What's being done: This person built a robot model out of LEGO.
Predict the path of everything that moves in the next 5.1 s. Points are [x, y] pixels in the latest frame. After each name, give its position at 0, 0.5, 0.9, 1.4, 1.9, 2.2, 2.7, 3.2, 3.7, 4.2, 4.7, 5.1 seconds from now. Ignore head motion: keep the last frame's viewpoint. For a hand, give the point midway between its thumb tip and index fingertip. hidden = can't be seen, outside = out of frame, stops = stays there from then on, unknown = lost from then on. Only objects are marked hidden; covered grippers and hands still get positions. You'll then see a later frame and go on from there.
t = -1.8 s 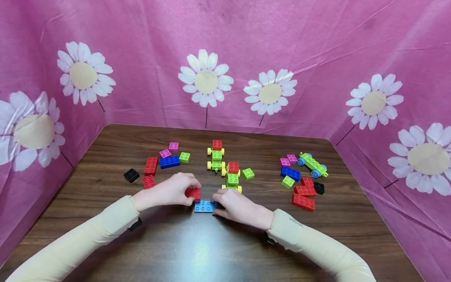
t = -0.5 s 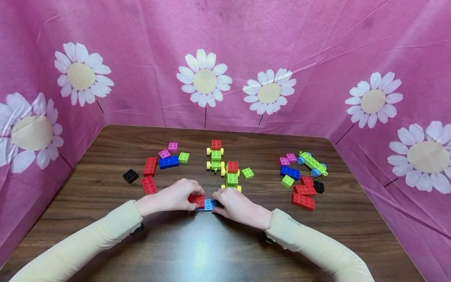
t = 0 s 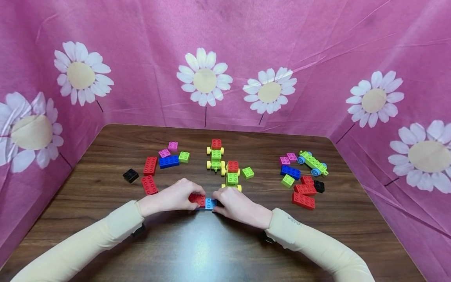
red 2x4 brick: [304, 201] [304, 201] [304, 201] [304, 201] [304, 201] [304, 201] [304, 201] [304, 201] [304, 201] [302, 198] [293, 196] [281, 191]
right hand: [217, 208] [217, 208] [217, 208] [217, 208] [216, 208] [216, 208] [217, 208] [240, 188] [290, 187] [303, 201] [295, 200] [283, 193]

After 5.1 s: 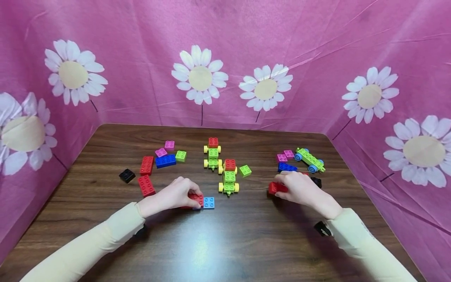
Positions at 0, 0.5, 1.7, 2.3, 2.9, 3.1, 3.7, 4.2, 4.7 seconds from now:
red 2x4 brick: [278, 189] [254, 189] [214, 201] stops
right hand: [280, 191] [252, 192] [215, 206] stops

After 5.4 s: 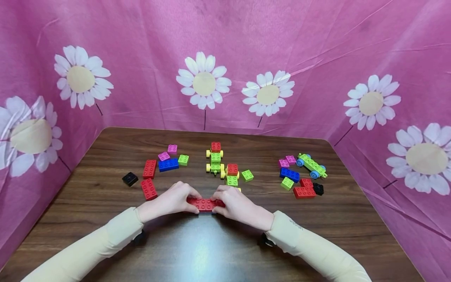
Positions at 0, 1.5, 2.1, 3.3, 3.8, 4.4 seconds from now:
left hand: [204, 208] [204, 209] [203, 209] [213, 154] [219, 145] [219, 147]

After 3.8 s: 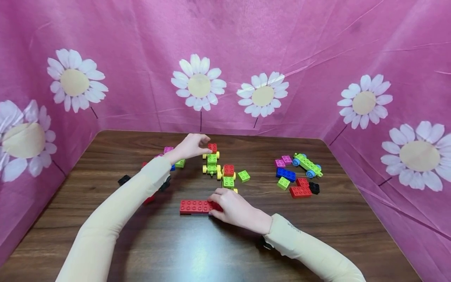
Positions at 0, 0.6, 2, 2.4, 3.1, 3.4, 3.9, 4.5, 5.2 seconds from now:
red 2x4 brick: [191, 207] [190, 206] [190, 207] [190, 208] [194, 210] [197, 210] [209, 183] [205, 165] [201, 164]
light blue 2x4 brick: hidden hidden hidden hidden [204, 218] [207, 219] [211, 197] [215, 173] [212, 171]
red 2x4 brick: [211, 207] [210, 207] [210, 208] [210, 209] [215, 210] [219, 210] [233, 186] [228, 165] [222, 164]
green yellow-wheeled car base with red and green bricks: [212, 160] [212, 160] [202, 167] [200, 170] [197, 178] [197, 181] stops
left hand: [215, 146] [215, 148] [207, 155] [205, 158] [202, 166] [202, 170] stops
right hand: [211, 210] [209, 211] [210, 211] [211, 212] [215, 213] [219, 213] [231, 189] [228, 168] [222, 165]

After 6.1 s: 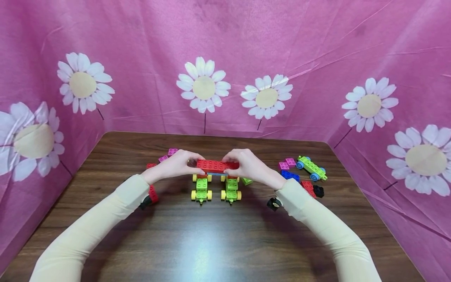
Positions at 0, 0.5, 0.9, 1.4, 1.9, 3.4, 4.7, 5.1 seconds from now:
right hand: [228, 169] [228, 168] [232, 170] [236, 171] [236, 170] [238, 170] [233, 169] [233, 169]

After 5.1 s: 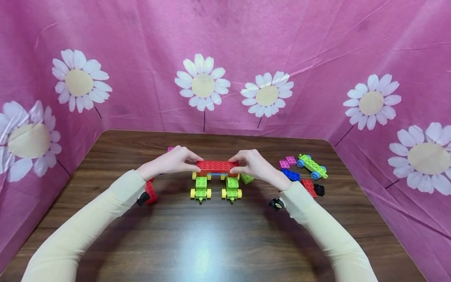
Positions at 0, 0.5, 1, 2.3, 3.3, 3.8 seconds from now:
left hand: [205, 168] [204, 166] [204, 166] [201, 167] [135, 170] [132, 184]

